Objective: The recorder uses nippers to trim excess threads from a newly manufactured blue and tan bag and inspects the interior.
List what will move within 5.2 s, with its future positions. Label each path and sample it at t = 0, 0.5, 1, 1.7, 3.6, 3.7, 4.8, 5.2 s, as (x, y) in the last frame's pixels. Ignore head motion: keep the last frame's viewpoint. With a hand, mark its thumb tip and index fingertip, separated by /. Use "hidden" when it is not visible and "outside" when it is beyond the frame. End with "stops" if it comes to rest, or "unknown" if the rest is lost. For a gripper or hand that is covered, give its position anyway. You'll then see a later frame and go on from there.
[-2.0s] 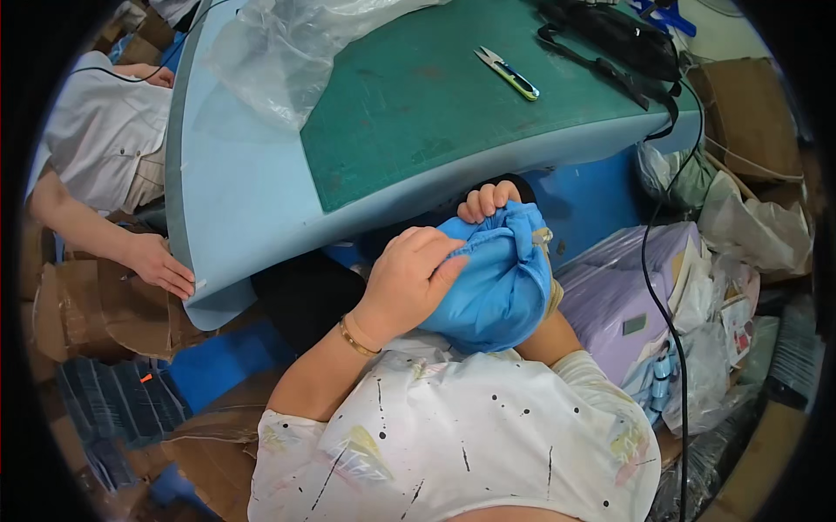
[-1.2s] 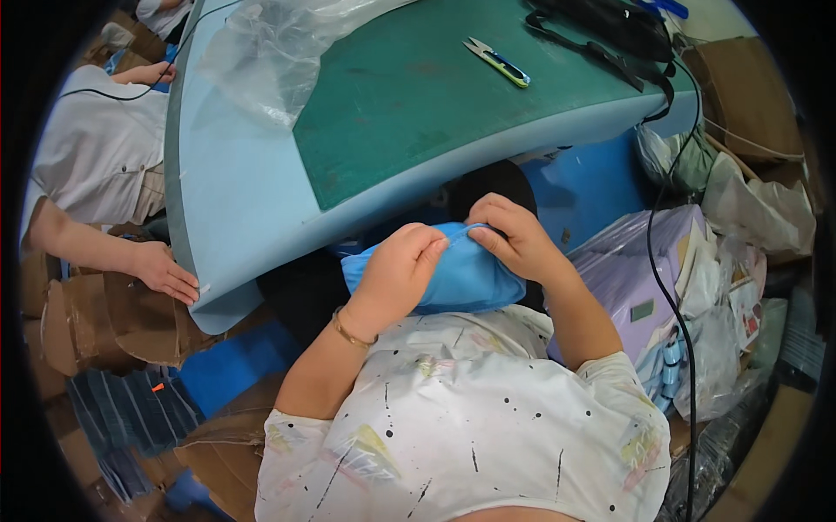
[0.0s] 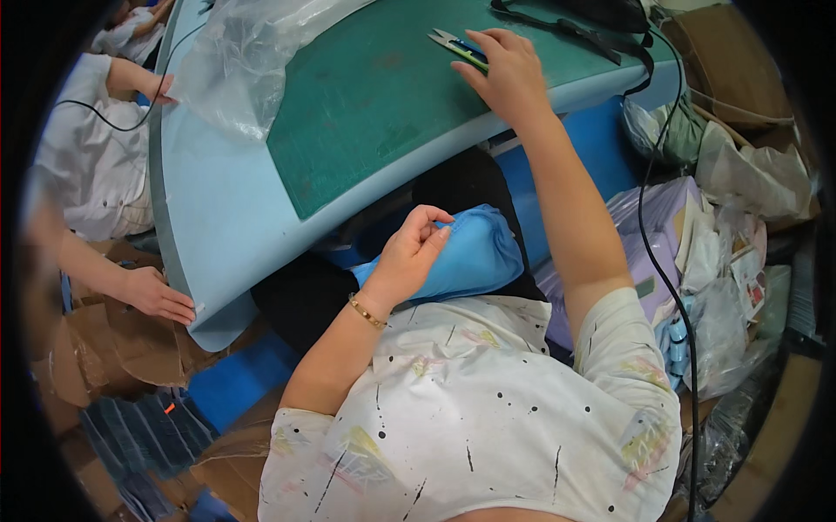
blue and green thread nippers: (462, 50) (492, 135) (505, 234) (484, 244) (493, 236) stops
right hand: (466, 55)/(469, 37) (509, 137)/(493, 132) (497, 250)/(505, 225) (487, 262)/(489, 230) (485, 253)/(495, 227) (487, 253)/(496, 227) (490, 253)/(494, 224) (492, 258)/(495, 227)

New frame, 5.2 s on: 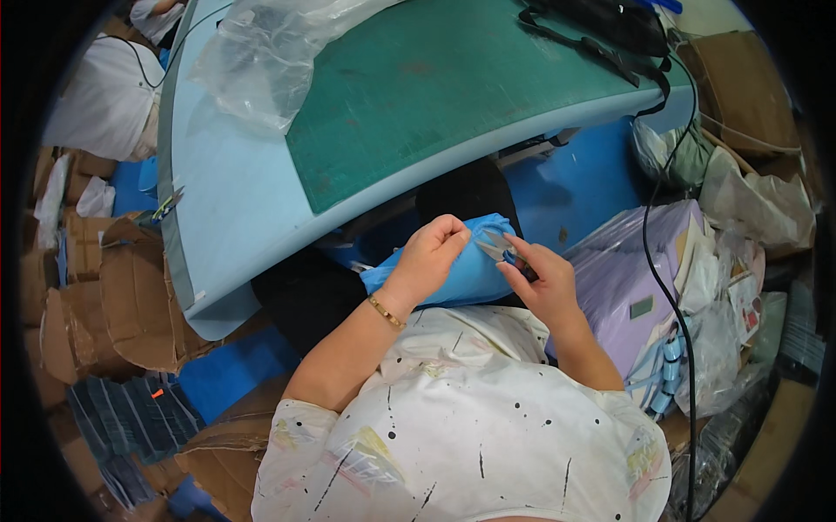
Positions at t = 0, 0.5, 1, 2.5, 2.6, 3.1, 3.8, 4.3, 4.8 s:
blue and green thread nippers: (504, 252) (501, 255) (511, 247) (516, 212) (515, 212) (509, 208) (503, 203) stops
left hand: (466, 235)/(466, 242) (468, 236)/(466, 243) (466, 236)/(468, 243) (489, 232)/(475, 241) (488, 231)/(474, 240) (485, 229)/(472, 237) (451, 211)/(459, 226) (470, 246)/(468, 244) (468, 245)/(467, 240)
right hand: (501, 268)/(506, 237) (501, 271)/(509, 242) (497, 265)/(507, 236) (501, 223)/(510, 209) (500, 224)/(509, 210) (496, 222)/(505, 209) (487, 221)/(498, 207) stops

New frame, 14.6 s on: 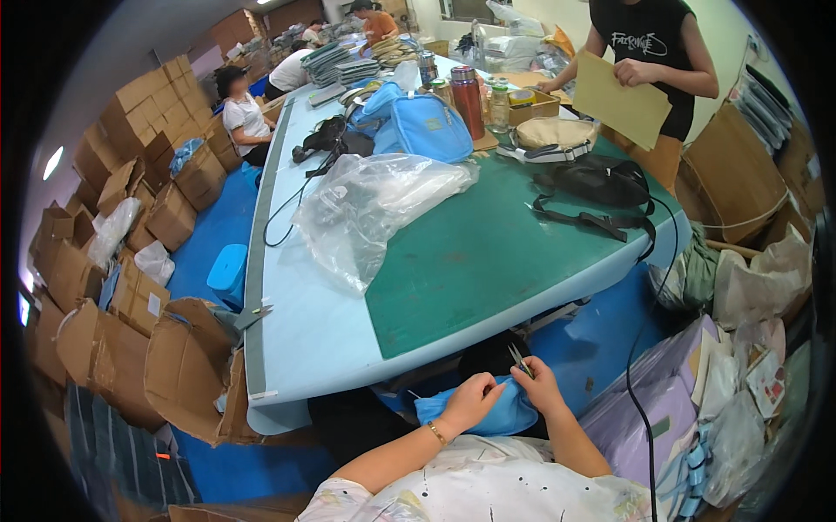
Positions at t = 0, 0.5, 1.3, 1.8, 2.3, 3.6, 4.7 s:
blue and tan bag with lining turned out: (499, 410) (499, 409) (469, 403) (483, 408) (483, 409) (481, 405) (493, 414)
left hand: (503, 388)/(491, 391) (495, 398)/(487, 389) outside/(361, 487) outside/(420, 511) (524, 266)/(518, 222) (621, 295)/(623, 237) (508, 396)/(520, 369)
right hand: (511, 370)/(517, 371) (516, 370)/(523, 374) (515, 367)/(524, 372) (526, 368)/(534, 374) (520, 370)/(528, 375) (517, 370)/(525, 375) (512, 371)/(520, 375)

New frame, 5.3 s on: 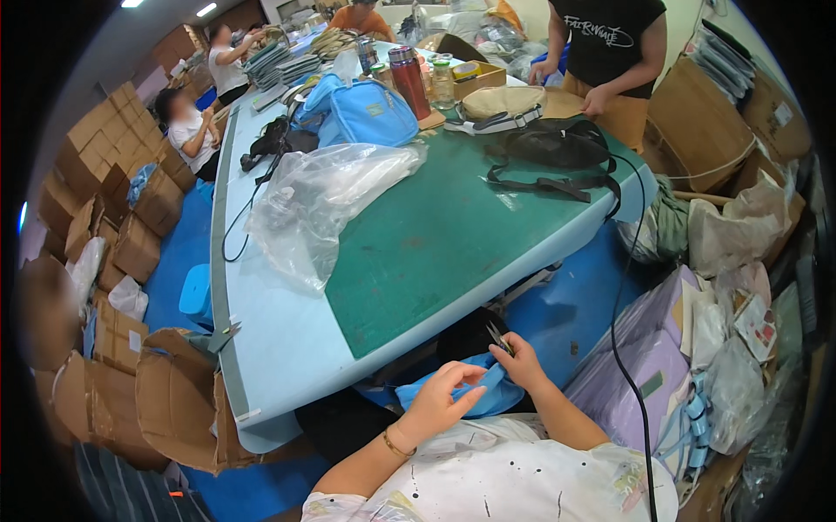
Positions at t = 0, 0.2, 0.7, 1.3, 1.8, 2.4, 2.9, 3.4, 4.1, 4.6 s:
blue and tan bag with lining turned out: (483, 391) (474, 387) (471, 388) (464, 388) (469, 383) stops
left hand: (481, 393)/(481, 371) (463, 398)/(459, 376) (460, 408)/(455, 389) (445, 406)/(443, 394) (440, 393)/(443, 379) (443, 390)/(444, 382) (459, 388)/(446, 386) stops
right hand: (490, 349)/(499, 352) (490, 349)/(500, 352) (489, 349)/(499, 353) (494, 345)/(504, 350) (504, 339)/(512, 345) stops

